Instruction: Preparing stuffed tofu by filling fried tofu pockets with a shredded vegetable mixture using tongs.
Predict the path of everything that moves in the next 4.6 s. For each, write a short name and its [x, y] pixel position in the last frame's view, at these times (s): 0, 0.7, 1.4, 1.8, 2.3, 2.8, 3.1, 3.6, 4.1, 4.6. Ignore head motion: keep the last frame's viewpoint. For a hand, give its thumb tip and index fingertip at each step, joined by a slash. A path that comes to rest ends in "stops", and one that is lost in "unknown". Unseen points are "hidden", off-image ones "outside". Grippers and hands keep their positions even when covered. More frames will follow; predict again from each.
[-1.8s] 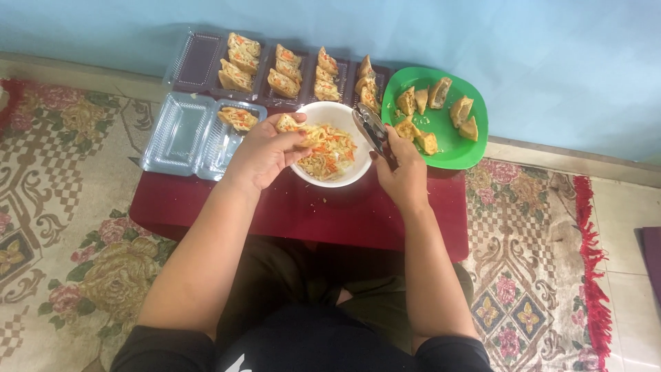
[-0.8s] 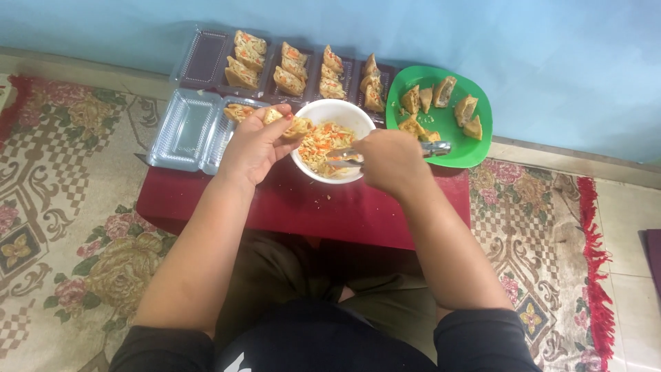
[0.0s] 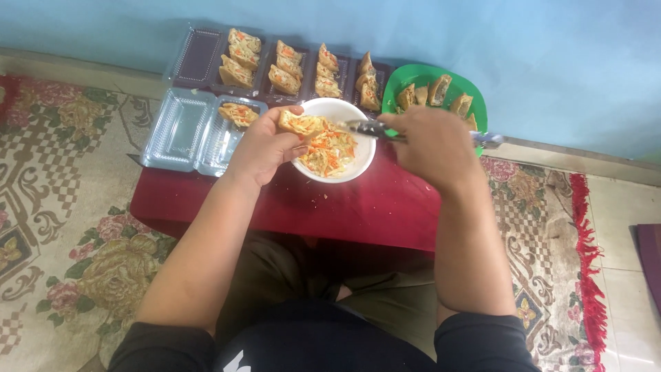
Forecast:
metal tongs: [423, 133] [405, 129] [410, 127] [420, 143] [412, 145] [390, 158] stops
stuffed fried tofu pocket: [302, 125] [320, 137] [318, 133] [313, 130] [312, 130] [306, 127] [309, 127] [309, 130] [315, 130] [316, 124]
left hand: [297, 143]/[299, 112] [317, 156]/[318, 125] [316, 155]/[315, 125] [314, 141]/[309, 117] [313, 125]/[314, 117] [308, 129]/[306, 113] [308, 125]/[307, 113] [315, 133]/[313, 121] [319, 115]/[313, 120] [319, 114]/[315, 109]
right hand: [403, 130]/[381, 120] [375, 139]/[373, 133] [390, 133]/[376, 109] [404, 153]/[394, 120] [392, 157]/[393, 121] [376, 173]/[377, 134] stops

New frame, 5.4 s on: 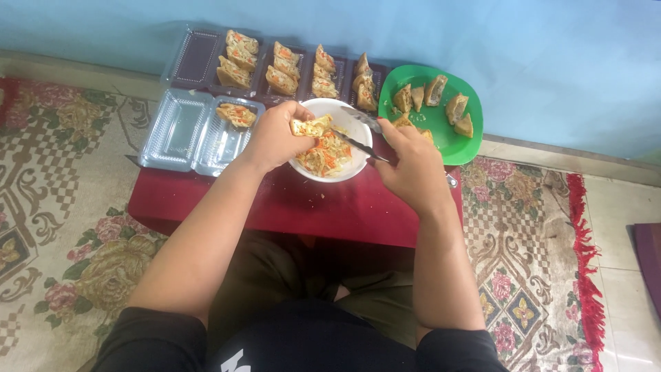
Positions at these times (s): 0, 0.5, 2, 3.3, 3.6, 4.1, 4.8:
metal tongs: [395, 150] [391, 148] [389, 165] [383, 167] [383, 167] [382, 167] [387, 166]
stuffed fried tofu pocket: [311, 127] [315, 134] [232, 134] [226, 140] [230, 144] [231, 140] [229, 149]
left hand: [312, 145]/[310, 123] [311, 151]/[314, 130] [224, 144]/[231, 128] [219, 151]/[228, 131] [225, 154]/[228, 136] [234, 156]/[219, 145] [225, 147]/[239, 133]
right hand: [373, 165]/[379, 122] [369, 154]/[359, 131] [375, 174]/[371, 143] [368, 179]/[369, 142] [368, 179]/[369, 142] [369, 181]/[369, 142] [371, 178]/[374, 140]

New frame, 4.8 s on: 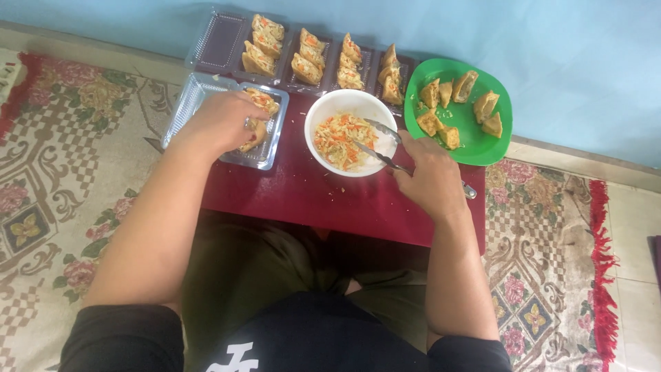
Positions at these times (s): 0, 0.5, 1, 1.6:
metal tongs: [414, 161] [413, 161] [412, 160] [397, 142]
stuffed fried tofu pocket: [253, 135] [256, 131] [257, 122] [260, 125]
left hand: [248, 133]/[263, 119] [251, 122]/[242, 111] [244, 108]/[228, 110] [246, 103]/[240, 93]
right hand: [396, 173]/[402, 134] [396, 172]/[403, 134] [393, 172]/[400, 135] [382, 158]/[380, 133]

